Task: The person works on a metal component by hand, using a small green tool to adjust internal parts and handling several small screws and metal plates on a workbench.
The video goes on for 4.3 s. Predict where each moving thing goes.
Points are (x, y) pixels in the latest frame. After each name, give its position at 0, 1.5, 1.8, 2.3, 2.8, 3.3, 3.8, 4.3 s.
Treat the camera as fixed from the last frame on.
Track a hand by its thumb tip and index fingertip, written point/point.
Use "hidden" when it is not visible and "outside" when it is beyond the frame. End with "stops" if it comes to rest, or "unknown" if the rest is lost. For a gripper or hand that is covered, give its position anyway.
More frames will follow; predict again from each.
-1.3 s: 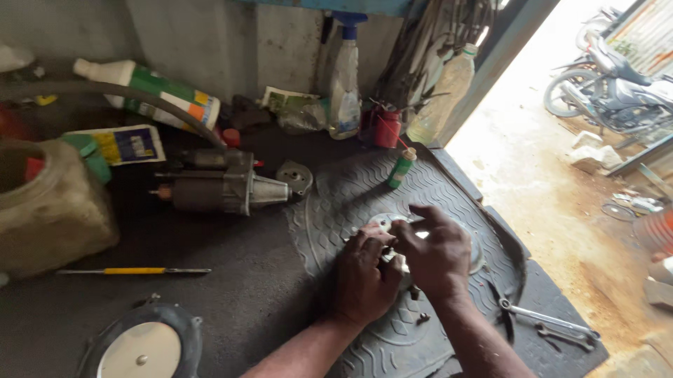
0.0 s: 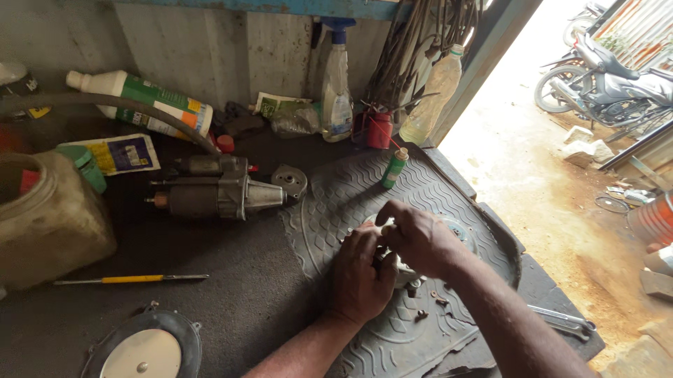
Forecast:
round metal housing: (393, 252) (399, 260) (411, 252) (400, 255) stops
left hand: (392, 256)/(381, 232) (392, 249)/(390, 240) (396, 239)/(390, 235) (403, 239)/(389, 236) (389, 247)/(390, 229) (394, 250)/(389, 242) (394, 257)/(382, 233) (392, 259)/(385, 240)
right hand: (386, 226)/(382, 220) (403, 232)/(397, 225) (412, 226)/(409, 210) (402, 206)/(394, 205) (399, 234)/(393, 218) (403, 207)/(394, 201) (406, 223)/(397, 206) (406, 219)/(396, 206)

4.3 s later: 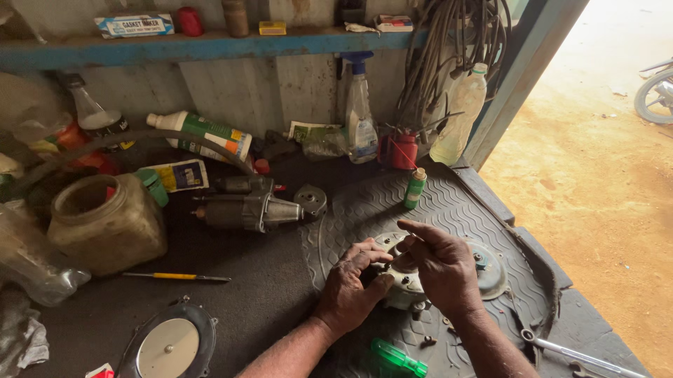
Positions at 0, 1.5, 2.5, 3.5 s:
round metal housing: (400, 272) (395, 277) (401, 281) (387, 284)
left hand: (392, 279)/(388, 260) (397, 267)/(388, 257) (391, 270)/(390, 263) (396, 265)/(382, 262)
right hand: (409, 240)/(401, 227) (393, 223)/(388, 224) (393, 222)/(388, 225) (380, 243)/(381, 238)

